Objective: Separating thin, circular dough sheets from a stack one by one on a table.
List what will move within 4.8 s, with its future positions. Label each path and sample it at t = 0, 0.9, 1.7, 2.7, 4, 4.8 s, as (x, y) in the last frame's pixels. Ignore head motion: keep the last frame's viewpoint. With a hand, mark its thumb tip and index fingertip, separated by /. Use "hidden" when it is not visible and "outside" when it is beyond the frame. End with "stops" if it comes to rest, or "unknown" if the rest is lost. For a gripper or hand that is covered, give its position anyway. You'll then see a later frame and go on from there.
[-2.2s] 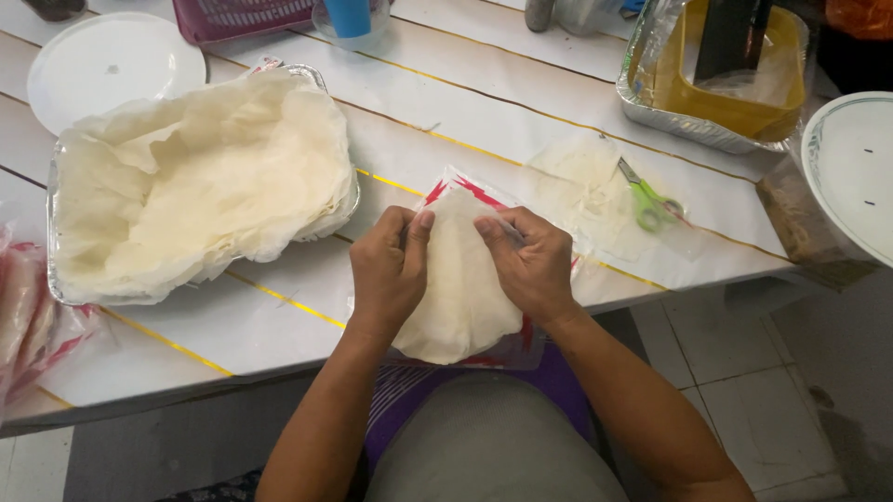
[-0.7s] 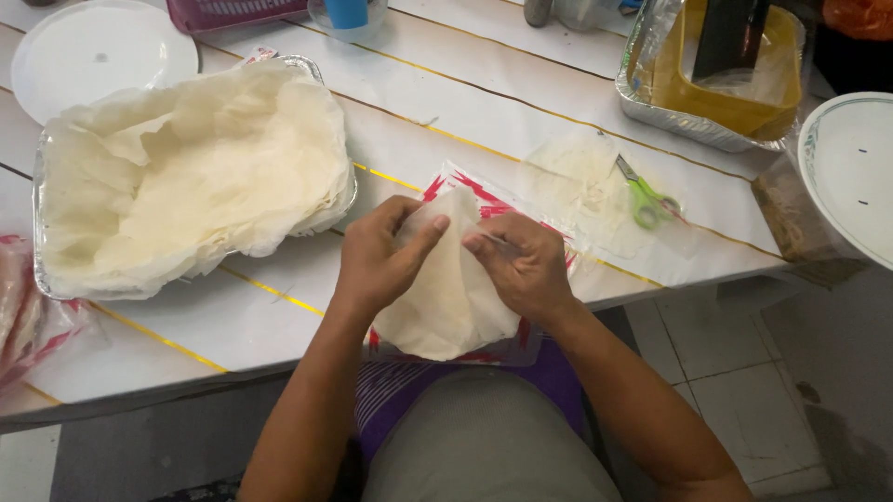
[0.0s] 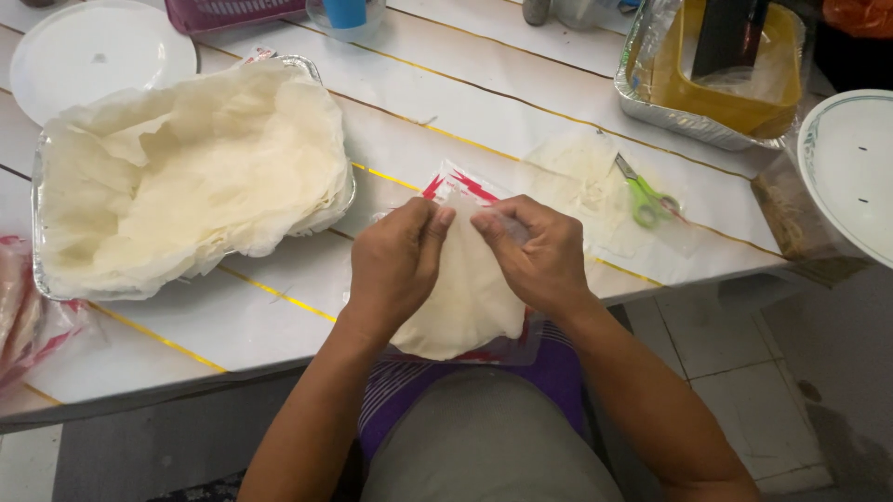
thin round dough sheets stuck together: (458, 282) (452, 269) (445, 267) (452, 267) stops
left hand: (443, 210)/(441, 228) (404, 203)/(415, 224) (392, 206)/(399, 228) (385, 212)/(392, 233) (393, 222)/(403, 238) (365, 227)/(377, 244)
right hand: (476, 214)/(480, 218) (498, 199)/(502, 218) (491, 224)/(497, 246) (513, 225)/(518, 253) (508, 222)/(511, 240) (517, 220)/(517, 239)

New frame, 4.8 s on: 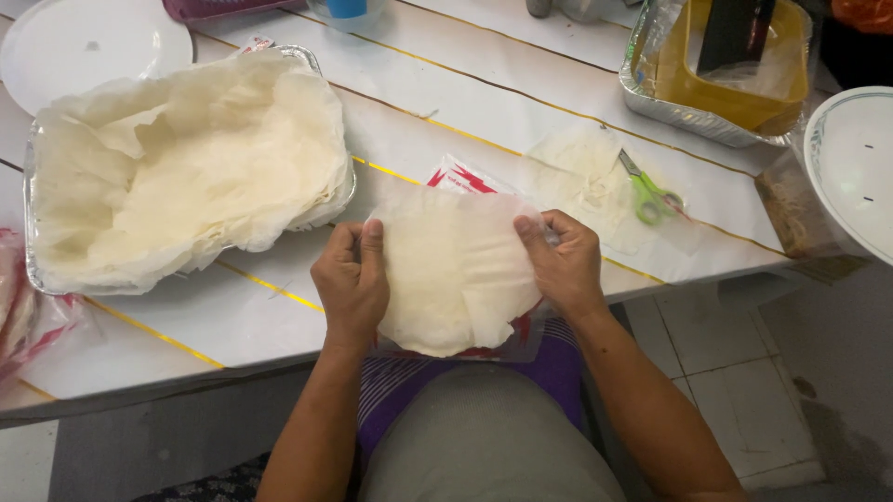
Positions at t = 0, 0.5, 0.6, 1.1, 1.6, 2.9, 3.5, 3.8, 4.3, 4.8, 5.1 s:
left hand: (366, 223)/(378, 241) (356, 223)/(368, 241) (358, 221)/(368, 240) (361, 213)/(369, 233) (362, 212)/(363, 231) (368, 233)/(367, 236) (359, 226)/(360, 232) (355, 228)/(356, 233) stops
right hand: (520, 217)/(520, 236) (525, 215)/(527, 235) (527, 217)/(528, 237) (526, 219)/(527, 238) (513, 232)/(518, 238) (531, 239)/(536, 235) (529, 239)/(534, 236) (532, 240)/(536, 240) (539, 238)/(542, 240) (546, 240)/(548, 240) (546, 237)/(548, 237)

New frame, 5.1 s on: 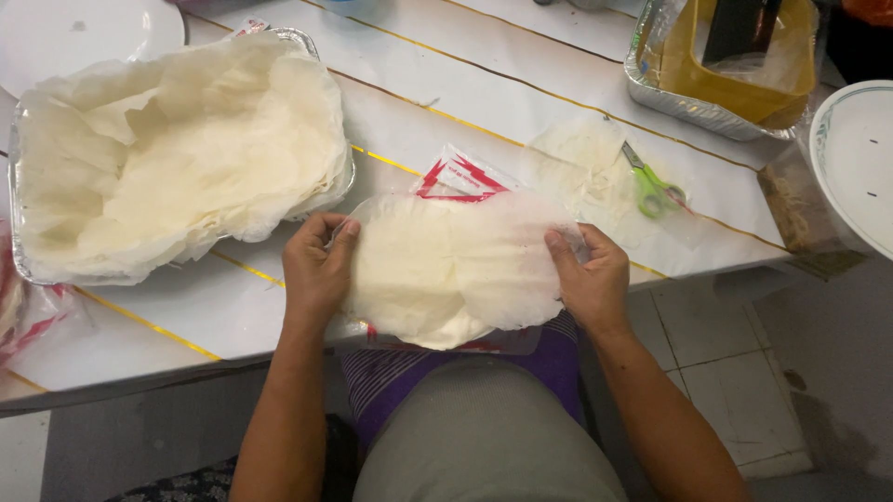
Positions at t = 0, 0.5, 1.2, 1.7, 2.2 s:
right hand: (547, 231)/(549, 232) (546, 233)/(548, 234) (556, 230)/(558, 230) (565, 227)/(568, 228) (576, 229)/(576, 224)

